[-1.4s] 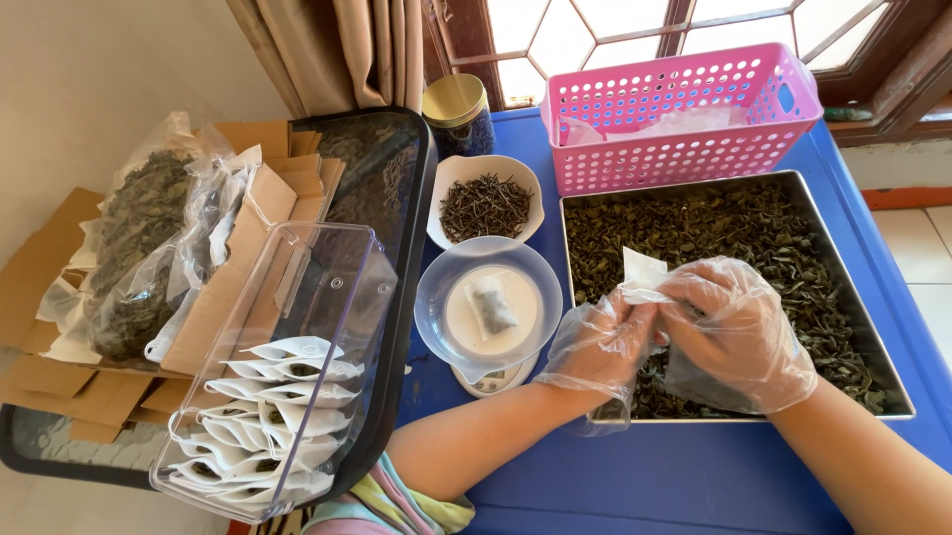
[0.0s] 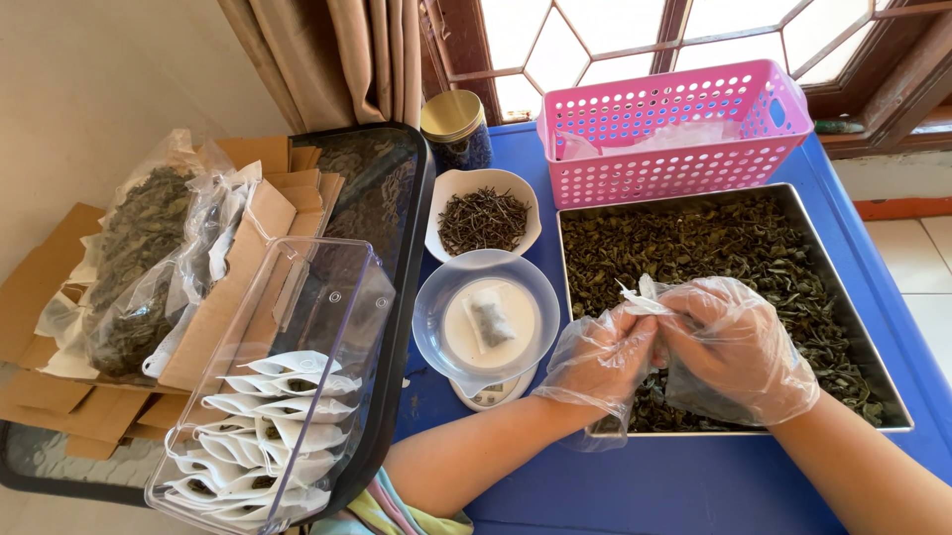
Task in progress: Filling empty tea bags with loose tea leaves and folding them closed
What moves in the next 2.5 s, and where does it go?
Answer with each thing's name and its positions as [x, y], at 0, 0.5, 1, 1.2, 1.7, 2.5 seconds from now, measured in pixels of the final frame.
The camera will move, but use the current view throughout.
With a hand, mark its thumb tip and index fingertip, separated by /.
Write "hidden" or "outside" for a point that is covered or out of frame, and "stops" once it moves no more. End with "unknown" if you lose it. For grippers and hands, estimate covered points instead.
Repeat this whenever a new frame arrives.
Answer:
empty white tea bag: [644, 299] [645, 298] [641, 289] [638, 288] [647, 291] [665, 311]
left hand: [649, 323]/[661, 347] [651, 324]/[670, 333] [646, 306]/[644, 308] [647, 309]/[637, 308] [642, 311]/[640, 313] [652, 316]/[652, 315]

